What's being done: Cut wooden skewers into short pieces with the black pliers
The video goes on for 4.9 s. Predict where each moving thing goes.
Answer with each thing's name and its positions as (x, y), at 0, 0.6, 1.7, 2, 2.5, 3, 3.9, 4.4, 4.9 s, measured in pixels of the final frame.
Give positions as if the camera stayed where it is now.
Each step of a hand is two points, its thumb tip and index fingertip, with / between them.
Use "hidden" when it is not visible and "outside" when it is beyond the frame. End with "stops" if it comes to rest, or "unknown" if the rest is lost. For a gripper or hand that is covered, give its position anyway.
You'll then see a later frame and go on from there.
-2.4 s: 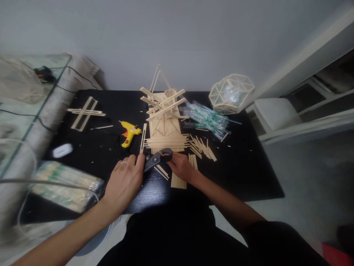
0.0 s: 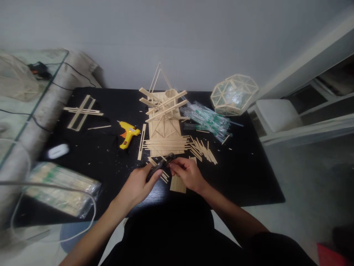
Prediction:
black pliers: (158, 167) (159, 172) (159, 176) (159, 176) (156, 168) (162, 164) (144, 159) (147, 159) (160, 162)
long wooden skewer: (167, 163) (168, 170) (175, 178) (176, 178) (179, 176) (171, 189) (163, 184) (165, 185) (179, 187)
small skewer offcut: hidden hidden hidden hidden (176, 156) (169, 165) (203, 145) (198, 146) hidden
left hand: (161, 171)/(158, 174) (159, 178)/(159, 174) (164, 178)/(160, 176) (164, 178)/(156, 177) (157, 172)/(147, 180) (171, 172)/(170, 173) (157, 165)/(153, 171) (159, 166)/(155, 170) (171, 167)/(168, 172)
right hand: (168, 164)/(170, 171) (171, 173)/(169, 179) (167, 167)/(168, 170) (167, 167)/(169, 169) (173, 159)/(176, 161) (166, 165)/(169, 169) (203, 145)/(205, 149) (197, 148)/(199, 151) (172, 177)/(174, 175)

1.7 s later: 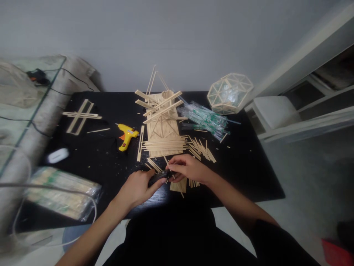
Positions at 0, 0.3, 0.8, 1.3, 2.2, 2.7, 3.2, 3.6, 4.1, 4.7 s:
black pliers: (158, 177) (159, 176) (155, 168) (161, 165) (143, 160) (146, 160) (159, 162) (151, 161) (129, 166) (128, 165)
long wooden skewer: (174, 177) (175, 178) (178, 176) (171, 189) (163, 184) (165, 185) (178, 187) (201, 174) (198, 172) (198, 172)
small skewer offcut: hidden hidden (174, 156) (168, 165) (201, 145) (197, 145) hidden hidden hidden hidden
left hand: (163, 179)/(160, 176) (164, 178)/(156, 178) (157, 172)/(147, 181) (170, 171)/(169, 174) (156, 166)/(152, 171) (158, 166)/(154, 170) (170, 167)/(167, 172) (163, 166)/(162, 170) (144, 167)/(144, 173) (142, 172)/(138, 177)
right hand: (165, 167)/(167, 170) (165, 167)/(168, 169) (172, 158)/(175, 160) (164, 165)/(168, 169) (201, 144)/(204, 148) (196, 148)/(198, 150) (171, 177)/(173, 175) (196, 165)/(197, 160) (195, 163)/(197, 159) (203, 161)/(209, 174)

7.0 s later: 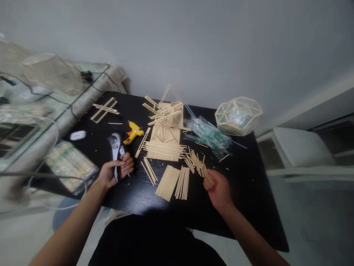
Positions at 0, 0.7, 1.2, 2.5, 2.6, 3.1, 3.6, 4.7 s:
black pliers: (116, 151) (116, 152) (117, 152) (118, 150) (117, 149) (119, 149) (120, 149) (134, 151)
long wooden skewer: hidden hidden hidden hidden hidden (162, 144) (165, 146) (172, 182)
left hand: (125, 164)/(120, 162) (125, 159)/(120, 162) (126, 159)/(122, 160) (125, 158)/(123, 159) (125, 158)/(123, 159) (126, 158)/(125, 158) (127, 157)/(129, 158) (129, 159)/(137, 166)
right hand: (207, 169)/(217, 183) (227, 143)/(229, 153) (283, 126)/(270, 133) (307, 137)/(271, 145) (279, 130)/(267, 139) (182, 143)/(181, 138) (184, 147)/(183, 148) (165, 164)/(165, 155)

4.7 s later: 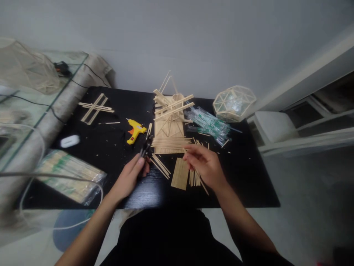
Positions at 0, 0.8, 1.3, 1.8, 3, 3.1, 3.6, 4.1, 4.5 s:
black pliers: (145, 149) (168, 163) (169, 163) (168, 162) (168, 163) stops
long wooden skewer: (196, 172) (184, 154) (186, 153) (185, 153) (183, 155) (183, 155) (181, 156) hidden hidden
left hand: (144, 158)/(150, 164) (168, 172)/(164, 168) (169, 171)/(166, 169) (169, 170)/(166, 169) (168, 171)/(166, 167) (168, 170)/(166, 169) (168, 170)/(165, 171) (168, 171)/(166, 171) (169, 170)/(167, 173)
right hand: (187, 156)/(183, 148) (179, 160)/(179, 159) (179, 159)/(179, 160) (178, 159)/(178, 160) (179, 157)/(183, 169) stops

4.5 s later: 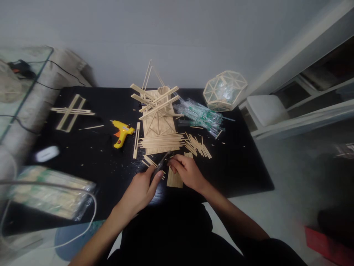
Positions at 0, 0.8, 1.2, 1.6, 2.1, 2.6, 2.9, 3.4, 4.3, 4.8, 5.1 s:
black pliers: (159, 166) (159, 170) (165, 180) (164, 183) (164, 181) (161, 182) (144, 165) (133, 163) (96, 158) (90, 159) (92, 159)
long wooden skewer: hidden (175, 152) hidden hidden hidden hidden (168, 147) (163, 159) (131, 169) (130, 174) (131, 169)
left hand: (162, 171)/(161, 173) (155, 165)/(167, 180) (162, 176)/(170, 192) (162, 179)/(169, 194) (163, 181)/(167, 194) (159, 184)/(160, 197) (145, 170)/(150, 180) (145, 171)/(147, 176) (121, 161)/(121, 163) (118, 161)/(115, 165) (119, 157)/(117, 163)
right hand: (170, 159)/(174, 170) (172, 156)/(173, 151) (168, 176)/(172, 170) (170, 178)/(175, 173) (173, 176)/(176, 173) (173, 171)/(174, 173) (168, 147)/(166, 151) (173, 146)/(172, 151) (149, 182)/(151, 183) (158, 166)/(154, 165) (154, 164)/(149, 163)

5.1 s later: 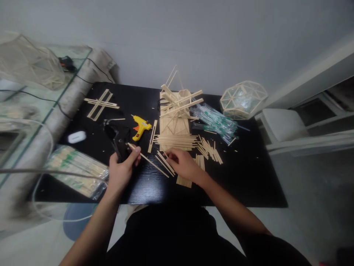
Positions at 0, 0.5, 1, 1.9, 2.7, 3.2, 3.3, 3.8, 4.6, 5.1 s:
black pliers: (119, 146) (162, 137) (162, 146) (163, 147) (152, 149) (164, 155) (165, 155) (165, 155) (145, 149) (154, 164)
long wooden skewer: (149, 160) (172, 152) (175, 153) (175, 154) (173, 152) (174, 152) (174, 152) (175, 151) (144, 140) (164, 158)
short wooden stick: (168, 157) (176, 154) (182, 154) (181, 155) (179, 155) hidden hidden hidden (179, 160) hidden
left hand: (140, 147)/(137, 153) (172, 146)/(169, 148) (175, 154)/(173, 153) (175, 154)/(173, 154) (158, 156)/(156, 151) (153, 163)/(156, 149) (154, 163)/(156, 149) (149, 163)/(153, 157) (142, 155)/(142, 148) (156, 166)/(151, 175)
right hand: (167, 160)/(163, 159) (171, 160)/(168, 156) (172, 157)/(168, 156) (173, 157)/(170, 157) (173, 158)/(169, 157) (173, 157)/(169, 157) (173, 157)/(169, 157) (174, 156)/(172, 159) (171, 158)/(171, 153) (169, 151)/(168, 158)

